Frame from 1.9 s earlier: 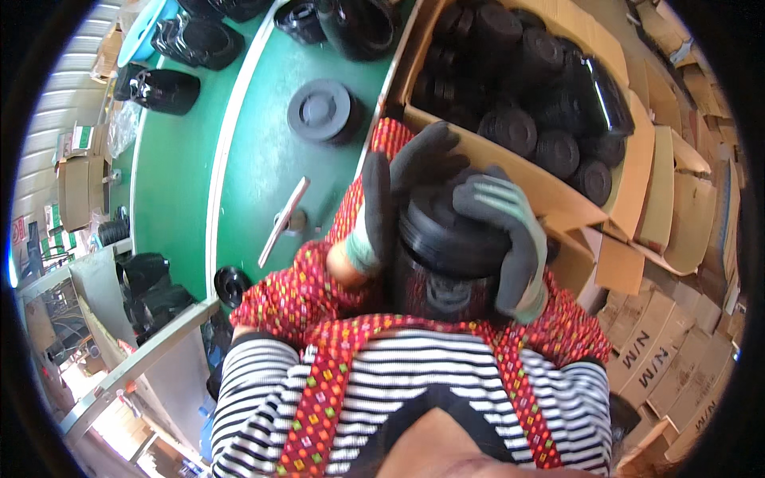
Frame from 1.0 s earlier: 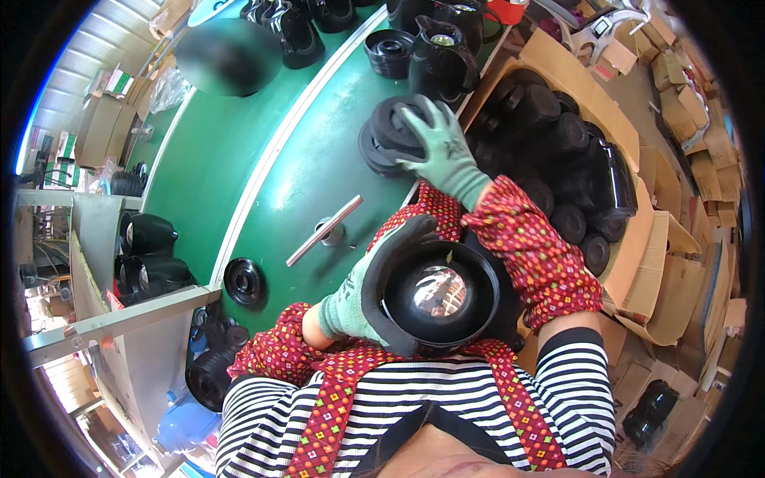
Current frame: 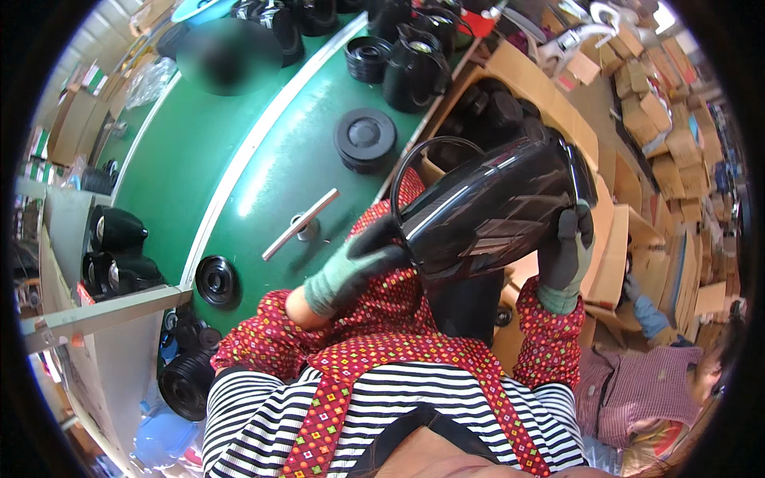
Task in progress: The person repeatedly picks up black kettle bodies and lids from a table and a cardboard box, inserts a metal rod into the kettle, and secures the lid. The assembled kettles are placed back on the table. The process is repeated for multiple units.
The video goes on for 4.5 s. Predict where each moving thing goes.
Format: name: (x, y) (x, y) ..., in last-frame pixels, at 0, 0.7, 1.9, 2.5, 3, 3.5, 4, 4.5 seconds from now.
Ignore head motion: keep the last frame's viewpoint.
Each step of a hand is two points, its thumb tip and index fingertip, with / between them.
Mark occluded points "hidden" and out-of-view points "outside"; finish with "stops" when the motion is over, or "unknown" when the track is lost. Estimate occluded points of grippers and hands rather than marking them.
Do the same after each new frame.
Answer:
black kettle body: (490, 213) (262, 219) (402, 244) (395, 269) (428, 268) (396, 269) (408, 279) (418, 275)
round black base lid: (367, 54) (369, 51) (479, 283) (485, 280) (502, 255) (492, 287) (496, 290) (506, 292)
left hand: (393, 249)/(401, 210) (264, 202)/(279, 195) (359, 249)/(381, 244) (356, 263)/(371, 247) (379, 264)/(367, 223) (363, 268)/(370, 239) (367, 287)/(371, 243) (363, 275)/(364, 230)
right hand: (561, 216)/(557, 210) (347, 86)/(350, 74) (465, 238)/(445, 217) (474, 317)/(495, 236) (519, 238)/(485, 209) (481, 303)/(507, 230) (492, 291)/(492, 227) (499, 296)/(503, 227)

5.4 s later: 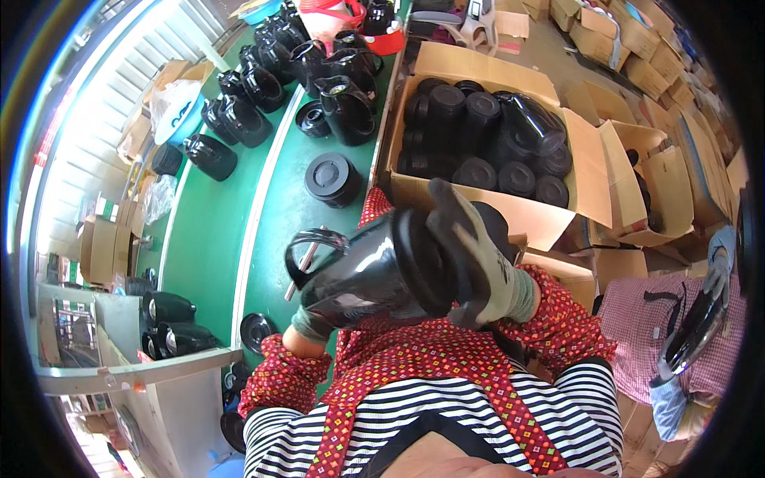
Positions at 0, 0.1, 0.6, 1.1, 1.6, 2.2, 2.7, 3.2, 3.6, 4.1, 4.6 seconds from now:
black kettle body: (365, 275) (380, 289) (384, 264) (382, 286) (470, 237) (454, 262) (434, 285) (408, 258) (420, 264) (409, 249) (417, 249)
round black base lid: (426, 261) (443, 284) (466, 245) (449, 279) hidden hidden (431, 238) (409, 231) (416, 242) (402, 250) (412, 247)
metal T-handle wrench: (305, 263) (305, 263) (305, 263) (305, 263) (305, 263) (305, 263) (305, 263) (314, 230) (389, 169) (407, 163) (404, 146)
left hand: (377, 284)/(383, 253) (385, 284)/(394, 253) (337, 270)/(335, 235) (393, 289)/(396, 258) (390, 280)/(397, 265) (406, 279)/(421, 220) (375, 317)/(364, 277) (305, 275)/(300, 244) (375, 222)/(382, 171) (468, 257)/(478, 223) (425, 221)/(443, 178)
right hand: (436, 304)/(420, 217) (434, 321)/(413, 237) (449, 225)/(431, 202) (445, 334)/(423, 253) (504, 230)/(481, 205) (475, 237)/(461, 215) (422, 246)/(434, 233) (417, 218)/(401, 211) (404, 192)/(400, 174) (408, 221)/(407, 223) (421, 230)/(412, 207)

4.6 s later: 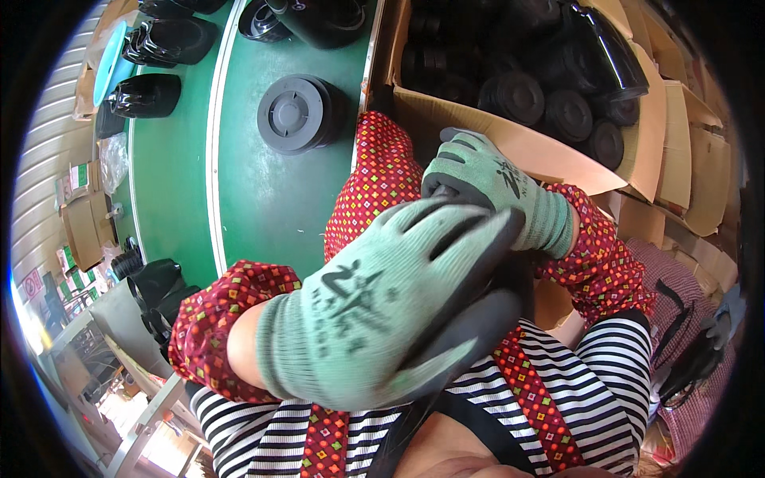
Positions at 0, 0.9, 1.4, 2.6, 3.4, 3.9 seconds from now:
black kettle body: (433, 265) (459, 290) (430, 284) (354, 166) (168, 104) (168, 104)
round black base lid: (425, 245) (458, 254) (421, 253) hidden hidden hidden
metal T-handle wrench: (440, 194) (430, 196) (426, 197) (263, 299) (282, 258) (283, 258)
black kettle body: (155, 281) (155, 281) (155, 281) (155, 281) (155, 281) (142, 258)
left hand: (458, 319)/(504, 212) (441, 220)/(438, 130) (380, 221)/(389, 197) (337, 312)/(278, 258) (173, 143)/(153, 161) (148, 244)/(145, 261)
right hand: (442, 224)/(428, 185) (429, 230)/(419, 169) (426, 237)/(452, 182) (410, 76)/(345, 92) (337, 212)/(325, 195) (327, 221)/(316, 203)

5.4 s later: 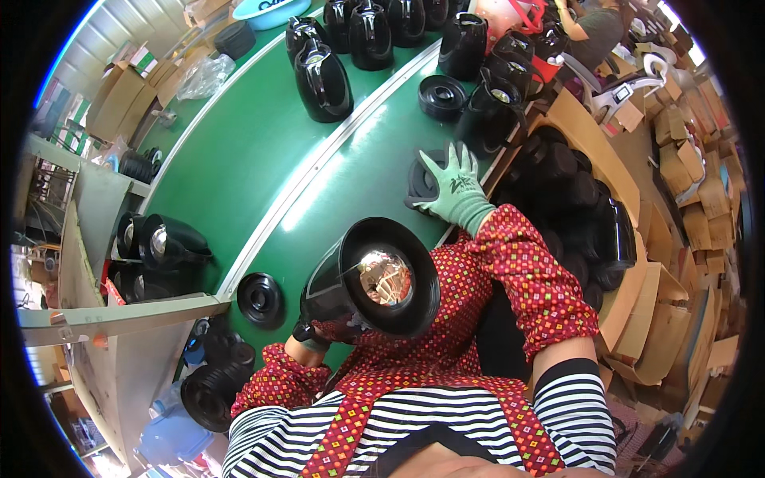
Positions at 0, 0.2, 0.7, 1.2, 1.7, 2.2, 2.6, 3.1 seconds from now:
round black base lid: (433, 177) (441, 173) (508, 302) (534, 319) (536, 332) (527, 325) (533, 324) (539, 343)
black kettle body: (365, 284) (368, 276) (422, 304) (459, 317) (475, 324) (455, 317) (458, 311) (468, 330)
left hand: (352, 280)/(365, 255) (359, 279)/(375, 256) (411, 303)/(423, 282) (414, 315)/(404, 260) (429, 317)/(418, 269) (401, 317)/(395, 260) (407, 303)/(406, 260) (439, 327)/(450, 284)
right hand: (413, 201)/(421, 151) (422, 203)/(430, 146) (498, 345)/(510, 253) (560, 290)/(512, 276) (558, 289)/(507, 282) (551, 338)/(538, 271) (552, 334)/(540, 267) (512, 388)/(551, 304)

